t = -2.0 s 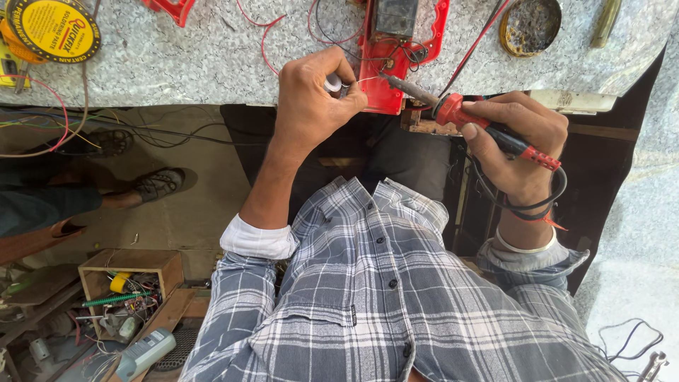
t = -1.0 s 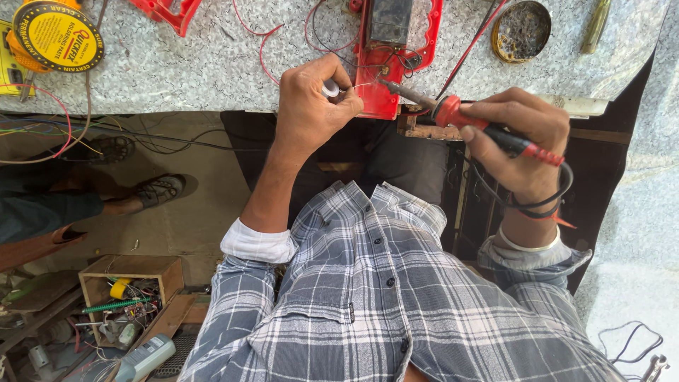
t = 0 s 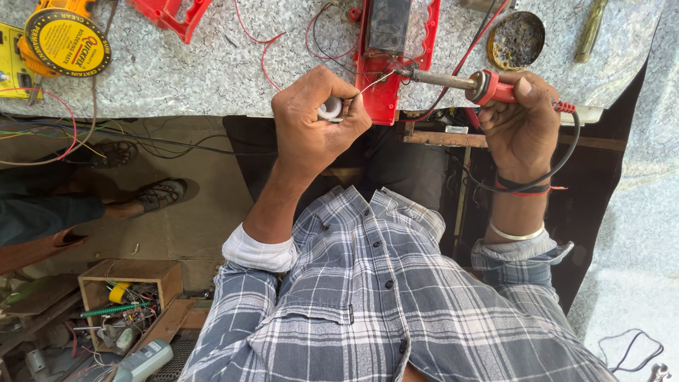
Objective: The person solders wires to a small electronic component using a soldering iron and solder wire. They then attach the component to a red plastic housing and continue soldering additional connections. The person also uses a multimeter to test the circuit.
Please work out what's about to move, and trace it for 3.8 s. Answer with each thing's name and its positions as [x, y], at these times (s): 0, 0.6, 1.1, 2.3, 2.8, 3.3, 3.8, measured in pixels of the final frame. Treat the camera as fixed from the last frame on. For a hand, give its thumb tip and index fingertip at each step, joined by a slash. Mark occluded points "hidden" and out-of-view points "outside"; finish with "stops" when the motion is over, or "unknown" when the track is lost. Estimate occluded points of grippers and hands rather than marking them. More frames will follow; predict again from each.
red and black soldering iron: [489, 89] [465, 93] [456, 104] [459, 178] [474, 200] stops
small white spool of solder wire: [330, 107] [302, 111] [296, 124] [290, 126] [314, 143] [323, 150] [319, 149]
left hand: [359, 96]/[346, 102] [330, 97]/[318, 103] [326, 111]/[312, 118] [325, 113]/[304, 133] [347, 128]/[326, 146] [356, 137]/[336, 156] [351, 136]/[331, 154]
right hand: [527, 84]/[499, 85] [502, 85]/[478, 87] [490, 100]/[466, 99] [469, 192]/[476, 173] [492, 217]/[483, 199] stops

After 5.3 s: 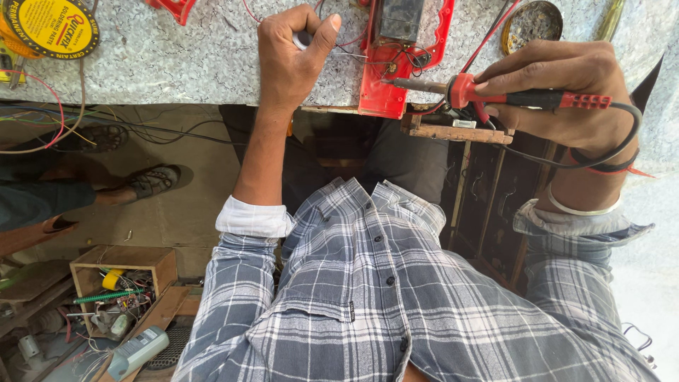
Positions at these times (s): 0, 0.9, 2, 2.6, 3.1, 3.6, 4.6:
red and black soldering iron: [473, 92] [460, 102] [492, 108] [477, 132] [465, 147] [458, 149] [452, 145]
small white spool of solder wire: [302, 40] [296, 51] [281, 64] [316, 114] hidden hidden hidden
left hand: [340, 17]/[316, 51] [332, 31]/[312, 60] [319, 48]/[305, 65] [336, 113]/[335, 102] [323, 126]/[331, 117] [321, 125]/[323, 116] [317, 119]/[317, 112]
right hand: [500, 111]/[488, 87] [485, 118]/[472, 95] [502, 121]/[514, 101] [488, 149]/[501, 128] [474, 163]/[486, 143] [467, 164]/[479, 146] [463, 161]/[473, 141]

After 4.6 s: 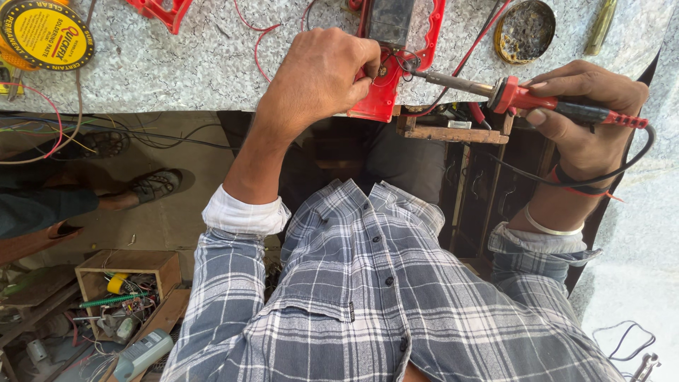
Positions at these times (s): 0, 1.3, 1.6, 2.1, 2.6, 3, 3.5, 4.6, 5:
red and black soldering iron: [516, 98] [527, 67] [490, 93] [457, 82] [460, 82] [464, 82] [464, 81] [481, 79] [483, 78]
small white spool of solder wire: hidden [328, 71] [337, 66] [346, 52] [353, 52] [358, 52] [360, 51] [375, 50] [377, 51]
left hand: [367, 77]/[367, 69] [357, 60]/[357, 33] [363, 63]/[364, 17] [365, 54]/[366, 13] [371, 52]/[374, 14] [377, 52]/[379, 13] [379, 47]/[380, 12] [390, 47]/[396, 9] [393, 49]/[398, 11]
right hand: [530, 112]/[539, 92] [569, 56]/[537, 66] [514, 92]/[509, 91] [475, 80]/[475, 88] [479, 82]/[476, 87] [484, 84]/[481, 84] [482, 81]/[482, 85] [492, 80]/[496, 84] [497, 78]/[497, 82]

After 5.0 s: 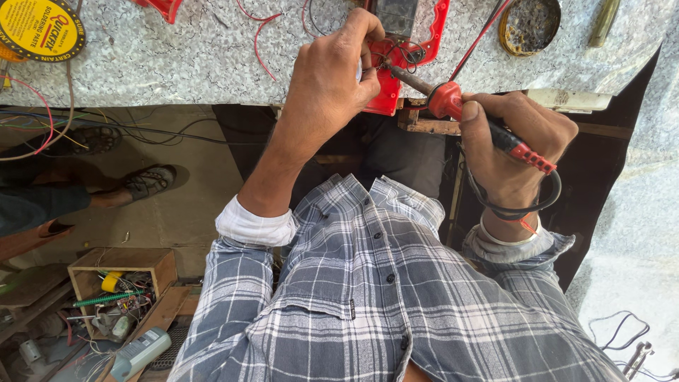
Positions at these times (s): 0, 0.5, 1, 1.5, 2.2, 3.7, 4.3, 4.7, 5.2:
red and black soldering iron: [453, 104] [455, 102] [460, 103] [453, 100] [582, 93] outside stops
small white spool of solder wire: [359, 70] [361, 70] [360, 67] [361, 67] [326, 48] hidden hidden outside outside
left hand: [375, 68]/[377, 34] [377, 65]/[377, 33] [377, 67]/[375, 33] [377, 69]/[377, 36] [350, 51]/[341, 24] [236, 45]/[215, 36] [374, 160]/[352, 139] [412, 145]/[383, 123] [420, 105]/[412, 88]
right hand: [469, 101]/[470, 104] [475, 103]/[475, 103] [476, 99]/[478, 98] [475, 104]/[472, 104] [638, 94]/[614, 88] [600, 131]/[645, 107] [568, 55]/[609, 32] [649, 9]/outside [616, 16]/outside

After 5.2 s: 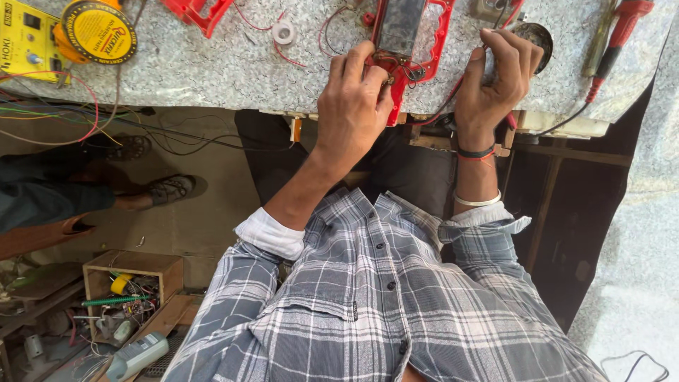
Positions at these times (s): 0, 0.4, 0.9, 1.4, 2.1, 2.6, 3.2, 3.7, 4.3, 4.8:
left hand: [386, 87]/[381, 77] [380, 86]/[373, 82] [375, 86]/[367, 84] [348, 85]/[336, 70] [238, 36]/[216, 21] [272, 61]/[258, 47] [264, 40]/[256, 66] [242, 54]/[241, 66] [197, 32]/[199, 53] [254, 60]/[251, 73]
right hand: [476, 46]/[482, 33] [472, 47]/[478, 36] [467, 48]/[473, 34] [467, 63]/[473, 48] [402, 92]/[404, 80] [409, 97]/[410, 87] [445, 124]/[446, 113] [413, 197]/[408, 192] [478, 228]/[474, 223] [486, 172]/[481, 169]

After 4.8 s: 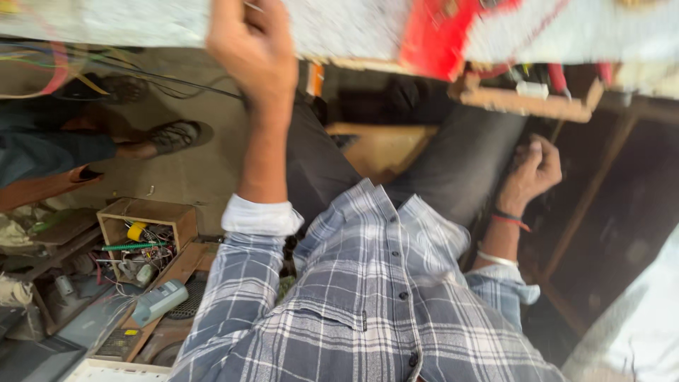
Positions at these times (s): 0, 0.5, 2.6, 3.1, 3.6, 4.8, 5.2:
black plug-in charger with cord: hidden hidden hidden hidden [649, 300] hidden [381, 165]
left hand: outside/[261, 18] outside unknown
right hand: [536, 144]/[530, 140] [493, 121]/[488, 120] unknown

